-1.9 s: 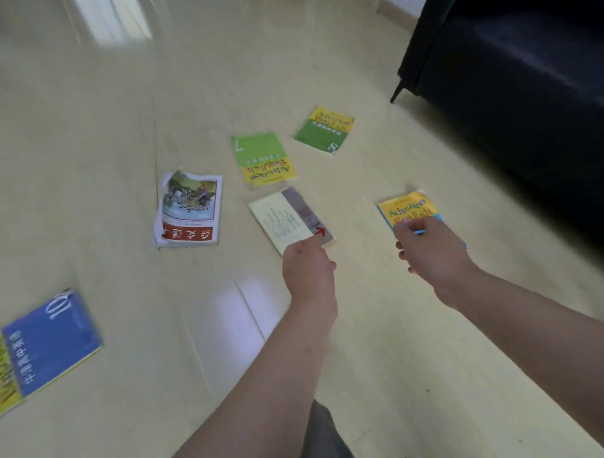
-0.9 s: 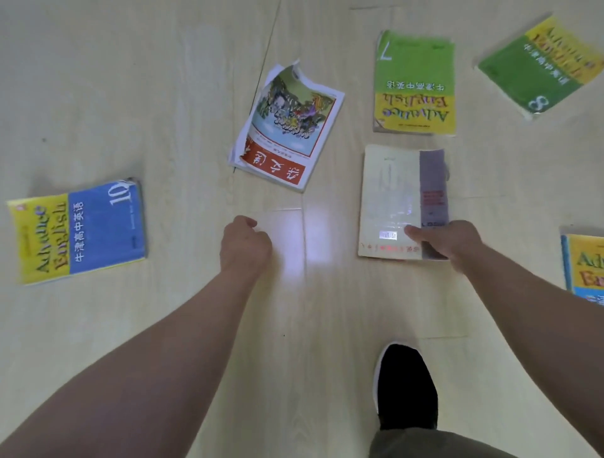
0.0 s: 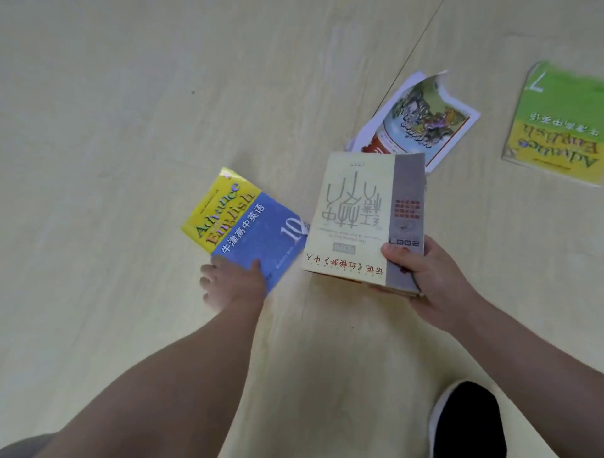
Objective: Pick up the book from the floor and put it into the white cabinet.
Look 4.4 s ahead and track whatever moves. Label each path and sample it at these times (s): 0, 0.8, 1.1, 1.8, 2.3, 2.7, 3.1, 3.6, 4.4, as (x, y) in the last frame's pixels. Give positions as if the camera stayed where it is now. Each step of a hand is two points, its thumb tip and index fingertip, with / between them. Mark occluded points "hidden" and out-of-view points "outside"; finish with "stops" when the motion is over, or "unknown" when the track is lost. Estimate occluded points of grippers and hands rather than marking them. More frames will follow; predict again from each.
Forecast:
cream and grey paperback: (368, 219) (412, 225) (567, 306) hidden hidden hidden hidden hidden hidden
dark blue and yellow English textbook 10: (245, 229) (329, 164) (444, 200) hidden hidden hidden hidden hidden hidden
left hand: (257, 261)/(230, 267) (296, 194)/(296, 178) (394, 216)/(401, 191) unknown
right hand: (382, 249)/(379, 231) (446, 264)/(440, 253) outside/(578, 340) unknown

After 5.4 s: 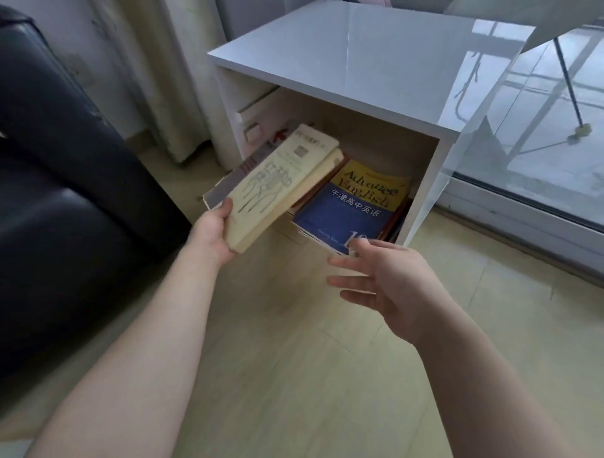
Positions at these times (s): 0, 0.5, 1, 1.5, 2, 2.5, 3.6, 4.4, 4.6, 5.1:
cream and grey paperback: (274, 184) (285, 179) (288, 166) (300, 162) stops
left hand: (233, 203)/(245, 205) (278, 207)/(280, 199) (275, 190)/(267, 181) (337, 219)/(346, 233) outside unknown
right hand: (356, 239)/(347, 239) (371, 230)/(358, 212) (385, 222)/(376, 205) (391, 213)/(380, 210) (39, 446)/outside unknown

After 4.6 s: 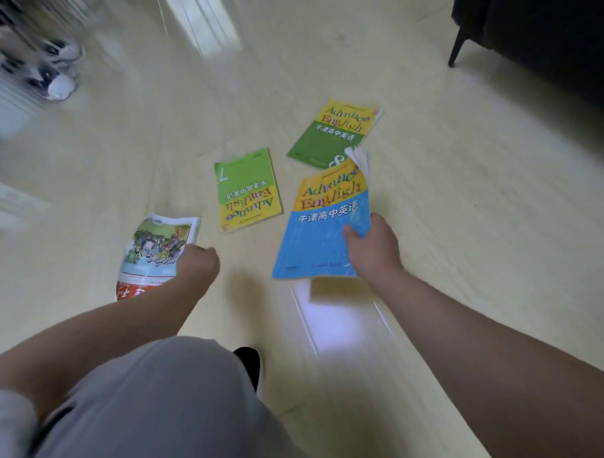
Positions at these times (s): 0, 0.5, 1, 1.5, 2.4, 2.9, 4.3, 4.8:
light blue and yellow English textbook 9: (326, 222) (268, 231) (270, 222) (314, 201) hidden hidden hidden hidden
illustrated magazine with red title: (154, 255) (153, 251) (173, 261) (232, 260) hidden hidden hidden hidden
left hand: (212, 250)/(209, 260) (198, 258)/(169, 252) (200, 251)/(203, 252) (255, 249)/(255, 229) unknown
right hand: (348, 224)/(352, 224) (286, 237)/(287, 236) (299, 221)/(289, 226) (351, 208)/(336, 208) unknown

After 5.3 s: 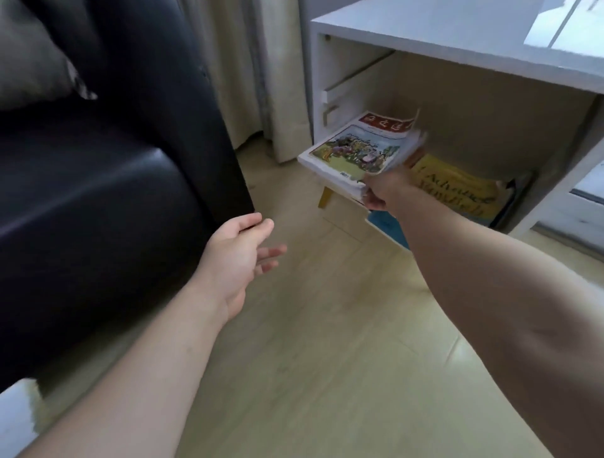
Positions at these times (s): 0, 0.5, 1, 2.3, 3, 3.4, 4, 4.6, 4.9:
illustrated magazine with red title: (361, 153) (354, 143) stops
left hand: (268, 222)/(260, 214) (31, 336)/(58, 323) unknown
right hand: (363, 179)/(364, 185) (130, 274)/(125, 326) unknown

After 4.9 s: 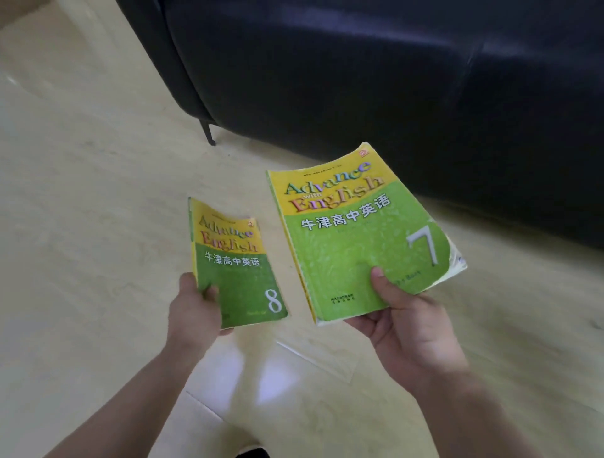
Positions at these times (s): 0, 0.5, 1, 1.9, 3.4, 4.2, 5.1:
dark green and yellow English textbook 8: (234, 266) (560, 242) hidden hidden hidden hidden hidden
left hand: (209, 285)/(205, 285) (580, 285)/outside unknown

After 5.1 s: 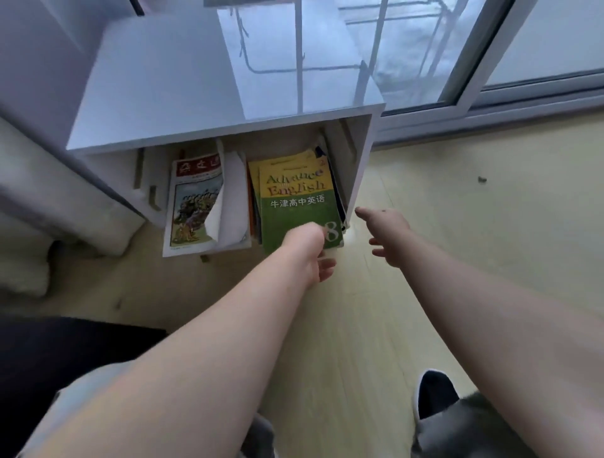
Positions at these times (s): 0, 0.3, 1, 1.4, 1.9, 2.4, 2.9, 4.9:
dark green and yellow English textbook 8: (298, 203) (298, 203) (300, 198) (300, 197) (311, 260) (322, 289) (335, 288) hidden
stack of books with red and yellow top cover: hidden hidden hidden hidden hidden (297, 203) (330, 199) hidden
left hand: (324, 234)/(328, 240) (296, 268)/(298, 271) (275, 226)/(278, 227) (281, 222)/(283, 224) (291, 286)/(291, 287) (303, 275)/(299, 266) (313, 282)/(298, 262) unknown
right hand: (357, 206)/(367, 218) (344, 219)/(359, 227) (327, 213)/(328, 222) (321, 211)/(323, 217) (337, 279)/(335, 275) (330, 267)/(329, 258) (346, 278)/(357, 253) unknown

